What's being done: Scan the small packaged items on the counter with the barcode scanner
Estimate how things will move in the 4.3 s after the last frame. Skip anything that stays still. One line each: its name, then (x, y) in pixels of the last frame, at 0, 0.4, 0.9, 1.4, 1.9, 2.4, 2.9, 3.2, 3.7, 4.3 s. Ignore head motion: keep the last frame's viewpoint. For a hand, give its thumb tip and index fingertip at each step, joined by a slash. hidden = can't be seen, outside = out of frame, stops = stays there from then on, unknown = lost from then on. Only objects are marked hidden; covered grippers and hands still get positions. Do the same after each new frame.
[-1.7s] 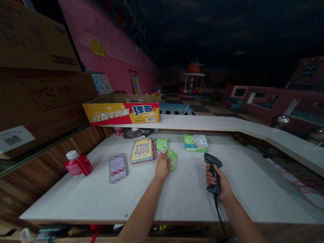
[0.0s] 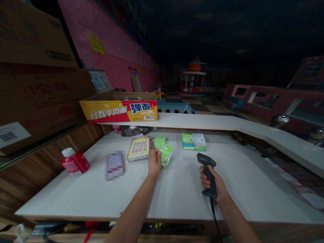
black barcode scanner: (208, 170) (209, 168) (208, 167) (208, 167) (208, 168) (208, 168) (209, 169) (208, 171) (196, 179) (197, 178)
green packet: (166, 154) (177, 145) (198, 135) stops
green packet: (159, 141) (159, 141) (159, 141) (159, 141) (159, 141) (163, 141) (165, 139) (165, 152) stops
left hand: (160, 152)/(159, 153) (174, 146)/(172, 146) (197, 135)/(194, 134) (195, 138)/(195, 139) (174, 137)/(174, 138) (163, 142)/(158, 138) (162, 139)/(162, 140) (163, 151)/(163, 152) stops
right hand: (207, 165)/(201, 169) (209, 164)/(204, 167) (209, 162)/(203, 166) (209, 162)/(202, 165) (209, 163)/(203, 166) (208, 164)/(203, 166) (208, 164)/(203, 167) (206, 166)/(201, 168) (189, 175)/(191, 179) (192, 173)/(192, 176)

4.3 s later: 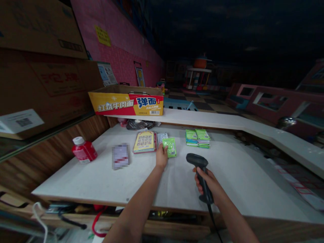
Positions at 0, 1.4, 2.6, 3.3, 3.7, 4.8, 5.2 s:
black barcode scanner: (200, 172) (210, 164) (211, 165) (210, 167) (198, 173) (211, 164) (210, 164)
green packet: (170, 147) (190, 131) stops
pink packet: (171, 146) (171, 146) (174, 146) (169, 145) (168, 145) (174, 145) (189, 133)
left hand: (166, 146)/(167, 147) (187, 132)/(186, 131) (169, 150)/(166, 145) (164, 146)/(164, 147) (163, 146)/(163, 146) (169, 144)/(166, 146) (185, 134)/(182, 136)
right hand: (196, 167)/(195, 171) (211, 158)/(205, 162) (211, 161)/(206, 163) (208, 162)/(203, 166) (195, 167)/(192, 172) (211, 160)/(206, 163) (211, 158)/(205, 162)

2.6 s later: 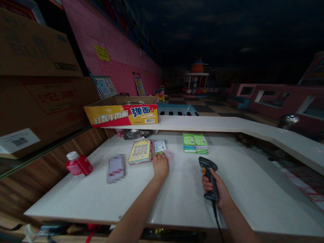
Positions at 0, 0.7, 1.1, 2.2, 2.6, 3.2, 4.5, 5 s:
black barcode scanner: (210, 173) (208, 177) (193, 184) (208, 173) (208, 172) (208, 172) (210, 174) (210, 175)
pink packet: (168, 155) (164, 155) (162, 155) (167, 154) (184, 141) (188, 137) stops
green packet: hidden hidden hidden hidden (160, 156) (160, 156) (167, 156) (169, 158)
left hand: (166, 159)/(163, 153) (160, 155)/(161, 156) (159, 155)/(159, 156) (164, 154)/(163, 156) (181, 141)/(178, 143) (183, 137)/(184, 138) (167, 162)/(165, 157) (162, 158)/(164, 158)
right hand: (209, 169)/(204, 172) (205, 171)/(201, 175) (189, 178)/(188, 183) (209, 168)/(204, 172) (209, 166)/(203, 170) (208, 166)/(203, 170) (209, 168)/(204, 171) (208, 169)/(204, 172)

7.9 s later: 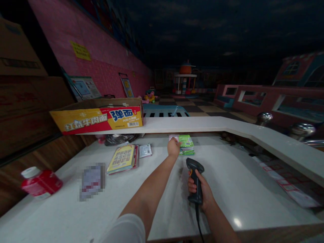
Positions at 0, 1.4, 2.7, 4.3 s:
black barcode scanner: (195, 175) (196, 177) (181, 194) (192, 176)
white packet: (145, 150) (155, 162) (156, 166) (179, 139)
left hand: (180, 143)/(179, 143) (153, 163)/(151, 160) (151, 164)/(154, 161) (178, 139)/(176, 141)
right hand: (195, 170)/(190, 174) (195, 172)/(191, 175) (175, 205)/(179, 202) (192, 170)/(186, 174)

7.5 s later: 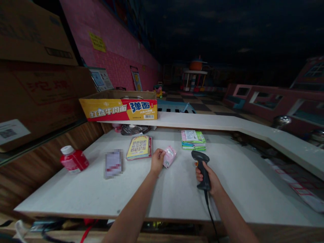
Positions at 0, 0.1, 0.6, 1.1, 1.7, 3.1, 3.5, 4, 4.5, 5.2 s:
black barcode scanner: (202, 167) (202, 166) (204, 164) (203, 163) (204, 165) (194, 167) (181, 180) (183, 184) (195, 180) (211, 178)
pink packet: (169, 157) (169, 155) (191, 135) stops
yellow card pack: (138, 146) (138, 146) (138, 146) (138, 146) (138, 146) (148, 141) (152, 145) (153, 145) (164, 159) (175, 158)
left hand: (165, 151)/(164, 154) (165, 151)/(163, 153) (190, 137)/(185, 135) (191, 135)/(189, 132) (176, 142)/(178, 141) (148, 152)/(146, 151) (151, 156)/(149, 155) (151, 157)/(150, 155) (153, 157)/(155, 153) unknown
right hand: (201, 161)/(196, 164) (202, 161)/(197, 163) (204, 158)/(199, 161) (203, 158)/(198, 161) (204, 159)/(199, 161) (188, 164)/(188, 165) (172, 180)/(176, 183) (173, 183)/(177, 186) (186, 176)/(189, 181) (203, 173)/(205, 179)

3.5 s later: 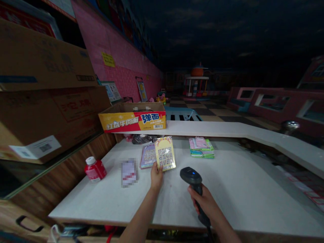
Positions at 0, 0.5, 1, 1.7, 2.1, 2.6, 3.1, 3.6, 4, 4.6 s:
black barcode scanner: (195, 188) (197, 191) (209, 187) (224, 186) (224, 186) (215, 188) (212, 188) (201, 190) (194, 193) (192, 192)
yellow card pack: (165, 154) (166, 154) (177, 167) (188, 166) (196, 165) stops
purple card pack: (148, 155) (148, 155) (148, 155) (148, 155) (148, 155) (151, 155) (151, 156) (170, 155) stops
right hand: (187, 187)/(190, 190) (189, 190)/(192, 193) (200, 184)/(203, 189) (216, 181)/(218, 186) (215, 182)/(218, 189) (207, 184)/(210, 189) (203, 184)/(206, 189) (192, 190)/(195, 191) (185, 191)/(188, 195) (183, 189)/(186, 194)

